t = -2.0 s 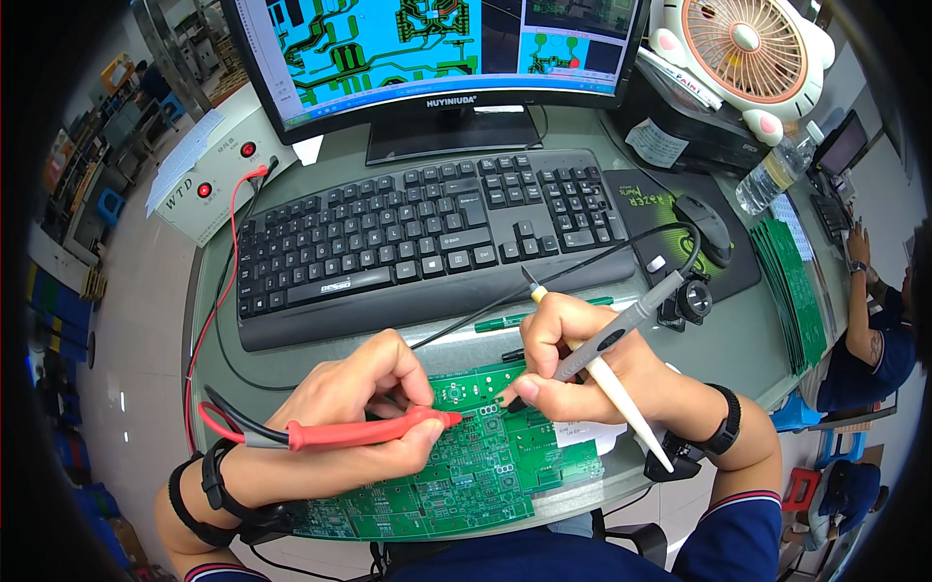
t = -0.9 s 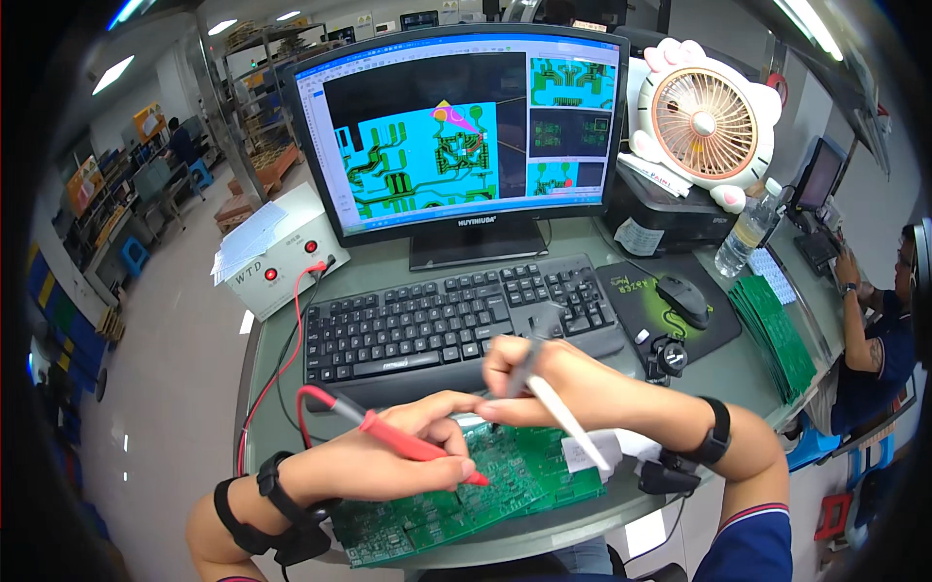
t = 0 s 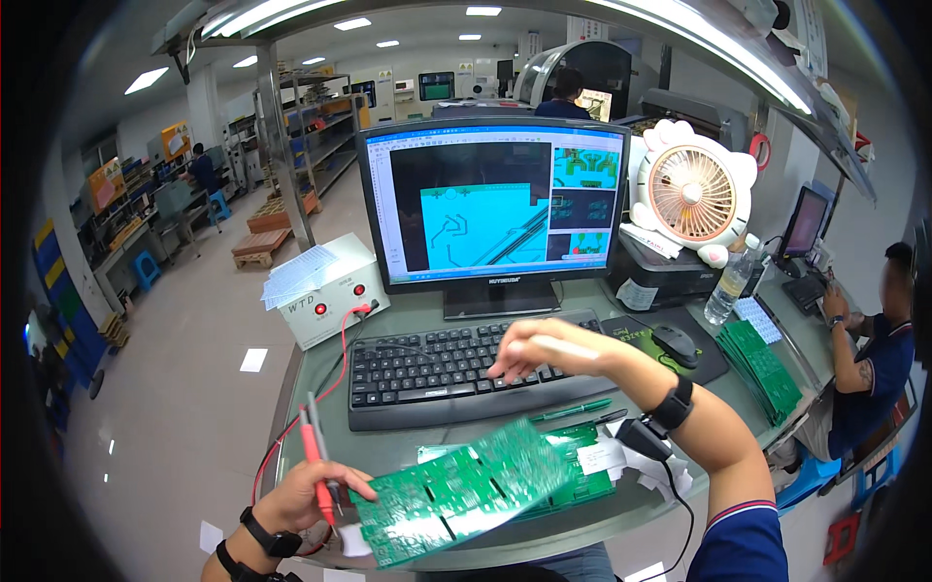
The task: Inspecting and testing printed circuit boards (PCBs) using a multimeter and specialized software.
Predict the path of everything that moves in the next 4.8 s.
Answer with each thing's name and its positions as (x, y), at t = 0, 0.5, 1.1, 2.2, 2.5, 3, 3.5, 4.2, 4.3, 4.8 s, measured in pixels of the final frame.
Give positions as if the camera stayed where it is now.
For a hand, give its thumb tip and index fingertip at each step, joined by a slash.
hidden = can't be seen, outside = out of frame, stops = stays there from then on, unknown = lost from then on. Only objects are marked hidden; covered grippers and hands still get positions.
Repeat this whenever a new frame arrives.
red multimeter probe: (316, 469) (305, 439) (312, 454) (522, 440) (489, 422) (506, 450) (503, 425) (514, 439) stops
gray multimeter probe: (323, 448) (302, 413) (314, 424) (537, 382) (619, 383) (643, 429) stops
white-handled craft knife: (561, 346) (538, 390) (583, 373) (615, 418) (649, 380) (642, 433) (635, 444) stops
green printed circuit board: (459, 492) (458, 378) (466, 482) (520, 485) stops
left hand: (341, 469)/(371, 491) (308, 410)/(345, 438) (332, 446)/(360, 474) (576, 449)/(559, 462) (528, 410)/(523, 457) (550, 459)/(545, 434) (548, 428)/(532, 431) (552, 447)/(542, 438) stops
right hand: (514, 348)/(509, 362) (498, 380)/(496, 374) (533, 378)/(529, 379) (550, 418)/(541, 416) (599, 391)/(607, 395) (602, 457)/(616, 441) (592, 464)/(606, 446) (591, 463)/(606, 446) (591, 463)/(606, 445) (593, 455)/(607, 443)

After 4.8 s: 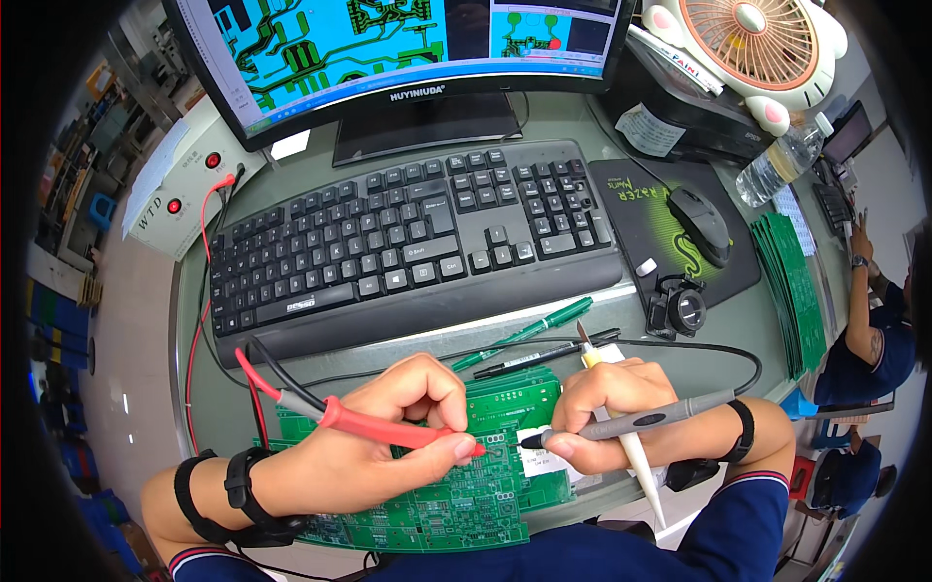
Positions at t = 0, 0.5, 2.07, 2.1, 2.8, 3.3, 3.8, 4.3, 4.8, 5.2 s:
red multimeter probe: (396, 432) (400, 439) (395, 444) (395, 444) (397, 436) (399, 438) (410, 459) (402, 446) (400, 455) (399, 456)
gray multimeter probe: (633, 422) (634, 429) (635, 437) (635, 437) (632, 440) (633, 444) (629, 461) (630, 456) (634, 448) (635, 444)
white-handled craft knife: (625, 431) (623, 442) (620, 447) (620, 447) (616, 444) (616, 445) (609, 459) (612, 456) (615, 451) (617, 447)

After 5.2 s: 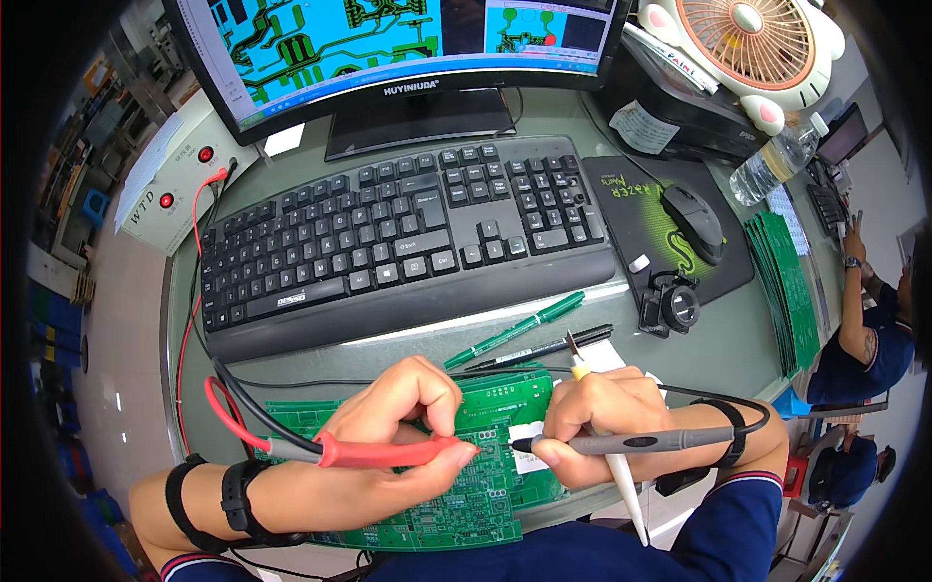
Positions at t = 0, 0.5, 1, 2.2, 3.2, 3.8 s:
red multimeter probe: (390, 454) (389, 456) (392, 461) (401, 454) (381, 437) (394, 456)
gray multimeter probe: (629, 442) (628, 442) (627, 449) (610, 441) (628, 435) (613, 392)
white-handled craft knife: (612, 445) (610, 445) (611, 449) (604, 453) (610, 443) (597, 428)
left hand: (462, 456)/(441, 426) (463, 458)/(442, 427) (466, 459)/(442, 428) (474, 461)/(439, 439) (461, 449)/(430, 414) (476, 460)/(476, 392)
right hand: (533, 448)/(568, 435) (533, 449)/(568, 433) (531, 450)/(567, 438) (530, 455)/(561, 434) (534, 450)/(564, 427) (499, 441)/(537, 402)

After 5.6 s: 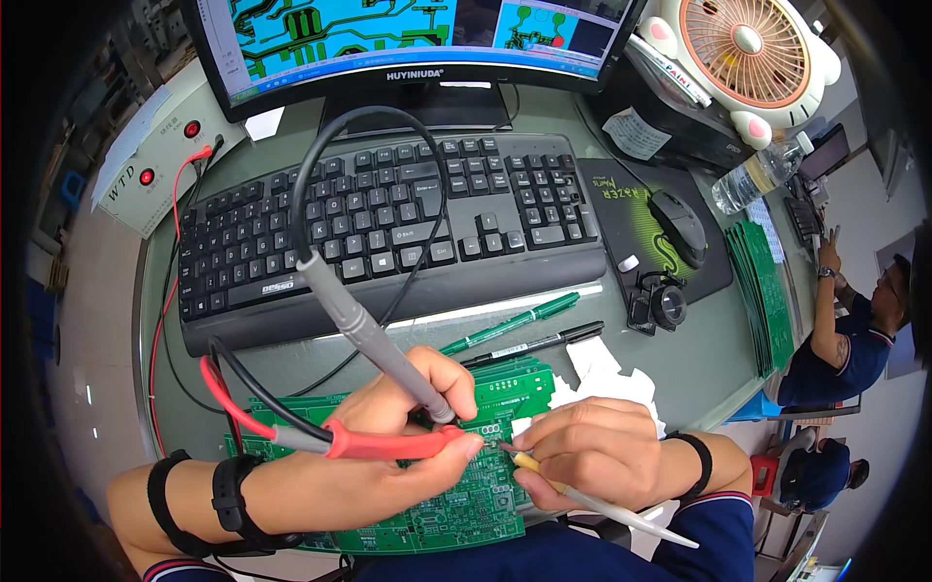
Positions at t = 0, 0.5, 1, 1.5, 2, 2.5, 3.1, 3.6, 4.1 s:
red multimeter probe: (393, 445) (395, 449) (399, 456) (393, 453) (390, 453) (133, 399) (127, 423) (194, 498) (301, 451)
gray multimeter probe: (379, 345) (380, 346) (384, 354) (379, 350) (380, 350) (108, 322) (109, 351) (177, 460) (332, 393)
white-handled craft knife: (597, 503) (595, 508) (586, 516) (593, 511) (589, 513) (564, 287) (445, 499) (438, 439) (692, 431)
green printed circuit board: (418, 509) (418, 509) (418, 509) (418, 509) (418, 509) (418, 509) (371, 515) (369, 447) (448, 508)
left hand: (464, 449)/(458, 411) (460, 452)/(459, 411) (463, 456)/(462, 415) (462, 456)/(461, 415) (462, 454)/(459, 415) (132, 354)/(161, 405) (104, 364)/(120, 396) (238, 483)/(311, 474) (367, 479)/(394, 483)
right hand: (519, 466)/(565, 471) (516, 466)/(561, 471) (513, 469)/(552, 474) (517, 471)/(561, 473) (514, 473)/(555, 471) (541, 262)/(537, 251) (440, 527)/(415, 512) (475, 536)/(455, 475) (678, 455)/(694, 411)

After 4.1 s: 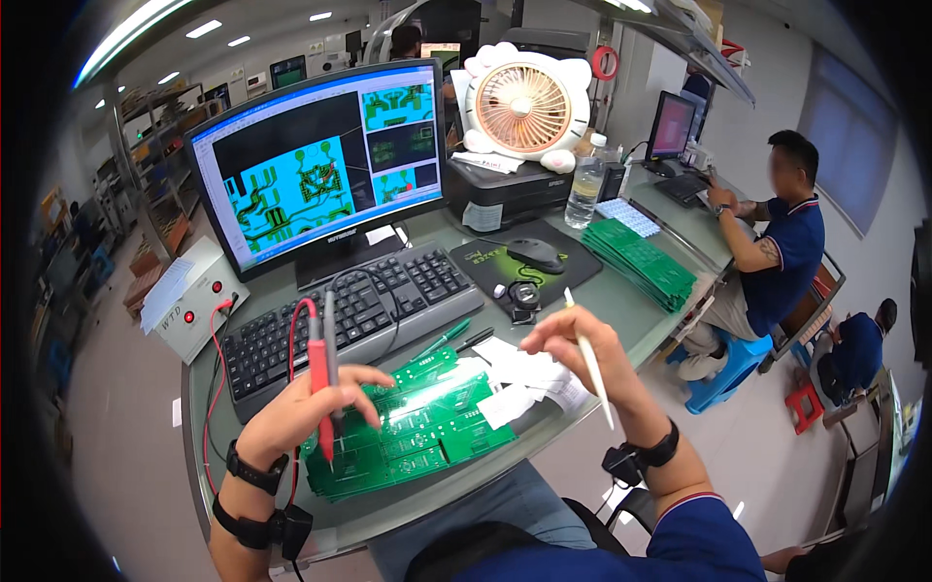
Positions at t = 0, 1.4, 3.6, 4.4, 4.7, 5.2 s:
red multimeter probe: (320, 396) (231, 377) (267, 386) (203, 457) (213, 461) (217, 465)
gray multimeter probe: (332, 356) (230, 351) (246, 341) (178, 410) (188, 419) (192, 426)
white-handled craft knife: (590, 361) (622, 333) (418, 355) stops
green printed circuit board: (408, 429) (512, 299) hidden (549, 287) stops
disposable face mask: hidden hidden hidden (320, 549) (296, 553) (296, 553)
left hand: (353, 399)/(375, 425) (229, 340)/(262, 363) (292, 370)/(315, 325) (215, 431)/(263, 495) (231, 433)/(282, 495) (239, 435)/(284, 498)
right hand: (544, 357)/(535, 328) (587, 355)/(591, 309) unknown

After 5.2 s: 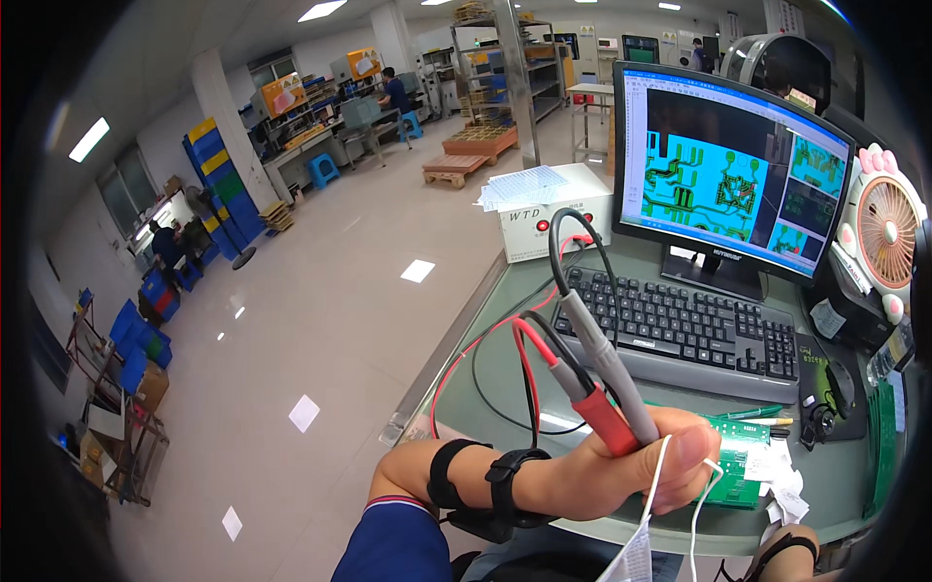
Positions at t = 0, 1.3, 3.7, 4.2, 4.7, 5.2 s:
red multimeter probe: (607, 423) (614, 423) (612, 448) (622, 511) (607, 540) (587, 544)
gray multimeter probe: (609, 367) (619, 359) (609, 395) (626, 499) (619, 551) (606, 549)
disposable face mask: (631, 557) (634, 557) (635, 577) (609, 581) (644, 568) (637, 565)
left hand: (697, 427)/(651, 495) (704, 429)/(663, 488) (705, 463)/(656, 508) (713, 504)/(684, 522) (678, 581)/(654, 556) outside/(619, 553)

